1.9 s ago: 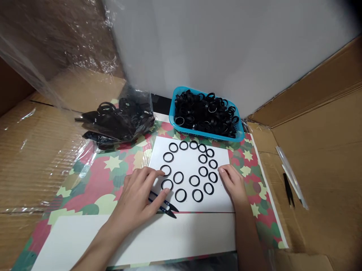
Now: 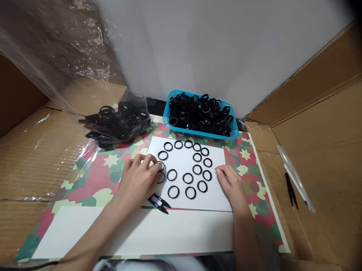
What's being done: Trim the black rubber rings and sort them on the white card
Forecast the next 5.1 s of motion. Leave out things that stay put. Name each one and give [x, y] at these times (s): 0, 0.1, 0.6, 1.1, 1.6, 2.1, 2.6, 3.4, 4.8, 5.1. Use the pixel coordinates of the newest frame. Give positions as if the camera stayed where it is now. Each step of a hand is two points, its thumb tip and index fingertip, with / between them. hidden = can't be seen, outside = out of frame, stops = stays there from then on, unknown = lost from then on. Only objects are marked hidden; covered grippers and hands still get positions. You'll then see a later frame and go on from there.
bunch of black rubber rings: [161, 172] [156, 165] [164, 151] [178, 147] [175, 179] [175, 183] [176, 190] [195, 190] [205, 182] [207, 184]
left hand: [157, 172]/[159, 170] [154, 166]/[155, 164] [161, 151]/[165, 146] [176, 145]/[176, 143] [172, 179]/[169, 177] [172, 182]/[170, 178] [172, 190]/[170, 186] [187, 184]/[189, 182] [199, 180]/[198, 176] [200, 179]/[202, 176]

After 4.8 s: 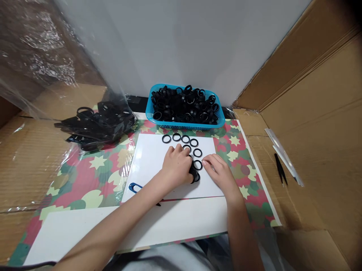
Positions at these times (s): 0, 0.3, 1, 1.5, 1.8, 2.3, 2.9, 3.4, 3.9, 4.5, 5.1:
bunch of black rubber rings: [193, 173] [197, 175] hidden outside outside hidden hidden hidden hidden hidden hidden
small bunch of black rubber rings: [188, 145] [188, 145] [188, 145] [188, 145] [188, 145] [188, 145] [188, 145] [168, 139] [190, 142] [185, 149] [193, 151]
right hand: [205, 162]/[203, 167] [204, 162]/[202, 167] [196, 164]/[194, 169] unknown

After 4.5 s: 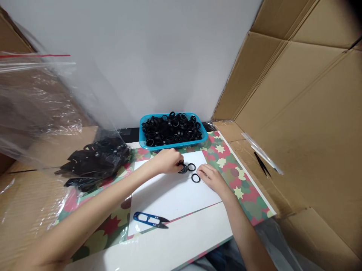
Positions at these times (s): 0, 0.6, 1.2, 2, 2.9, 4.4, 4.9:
small bunch of black rubber rings: [183, 167] [190, 167] [197, 167] hidden outside hidden hidden
left hand: [179, 165]/[177, 167] [183, 166]/[184, 166] [192, 168]/[192, 166] [155, 161]/[154, 160] outside [153, 150]/[140, 137] [152, 151]/[141, 140]
right hand: [199, 171]/[199, 177] [201, 169]/[201, 175] [203, 168]/[203, 173] [212, 165]/[212, 170] [201, 178]/[200, 176] [174, 132]/[176, 126] [172, 133]/[174, 130]

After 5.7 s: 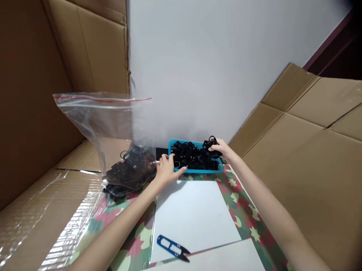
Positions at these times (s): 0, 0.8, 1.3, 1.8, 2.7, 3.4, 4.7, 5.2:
blue thread snips: [173, 248] [173, 248] [173, 248] [173, 248] [181, 250] [129, 233] [138, 228] [138, 228]
handful of black rubber rings: [211, 148] [192, 196] [195, 202] [198, 201] [201, 197] [203, 197] [205, 194] [205, 194]
black rubber ring: hidden hidden [171, 198] [171, 211] stops
black rubber ring: hidden hidden [192, 218] [192, 218] [192, 218] [192, 218] [192, 218] [188, 239]
black rubber ring: hidden hidden hidden hidden hidden hidden [202, 217] [221, 235]
left hand: [184, 167]/[174, 155] [197, 210]/[188, 186] [181, 196]/[177, 181] [151, 221]/[151, 210] [178, 252]/[181, 244] [136, 233]/[124, 229] [185, 252]/[181, 233] [197, 250]/[193, 232]
right hand: [207, 147]/[209, 147] [190, 205]/[190, 196] [196, 198]/[194, 195] [203, 194]/[202, 193] [210, 188]/[211, 180] [206, 217]/[207, 219] [207, 218]/[205, 227] [231, 240]/[227, 243]

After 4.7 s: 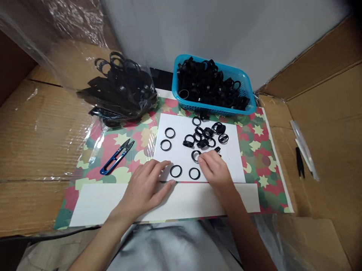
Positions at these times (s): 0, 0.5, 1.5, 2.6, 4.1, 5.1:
black rubber ring: [166, 145] [166, 145] [166, 145] [168, 151] [173, 155] [173, 155]
black rubber ring: [170, 132] [170, 132] [170, 132] [170, 132] [170, 132] [162, 164]
black rubber ring: [195, 173] [195, 173] [188, 161] stops
black rubber ring: [196, 156] [214, 173] stops
black rubber ring: hidden [218, 155] [203, 164] stops
black rubber ring: hidden [217, 149] [217, 149] [221, 153] [212, 160] [212, 160]
black rubber ring: hidden hidden hidden [211, 141] [211, 141] [225, 167]
left hand: [171, 180]/[170, 165] [184, 181]/[183, 166] [189, 167]/[182, 153] [172, 168]/[168, 155] [163, 153]/[160, 144] [162, 185]/[163, 168]
right hand: [202, 158]/[198, 164] [223, 179]/[217, 180] [212, 161]/[211, 165] [226, 158]/[222, 159] [217, 148]/[214, 149] [233, 171]/[230, 175]

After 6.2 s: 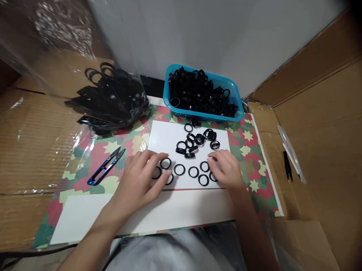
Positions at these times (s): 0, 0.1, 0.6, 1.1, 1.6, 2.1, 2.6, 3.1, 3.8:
black rubber ring: [180, 151] [180, 151] [171, 149] [152, 155] stops
black rubber ring: [190, 155] [190, 155] [201, 156] [216, 163] stops
black rubber ring: hidden hidden [195, 155] [193, 158] [193, 158] [193, 158] [233, 157] [233, 155] [187, 181]
left hand: [168, 170]/[167, 158] [172, 161]/[173, 150] [166, 151]/[165, 150] [147, 154]/[144, 157] [145, 156]/[143, 158] [142, 156]/[140, 156] [143, 156]/[142, 156] [143, 155]/[141, 156] [146, 158]/[145, 157]
right hand: [210, 158]/[208, 160] [197, 158]/[196, 155] [204, 155]/[206, 157] [220, 162]/[222, 166] [215, 159]/[214, 163] [196, 158]/[196, 164] [242, 159]/[233, 160] [243, 157]/[233, 159] [195, 183]/[190, 189]

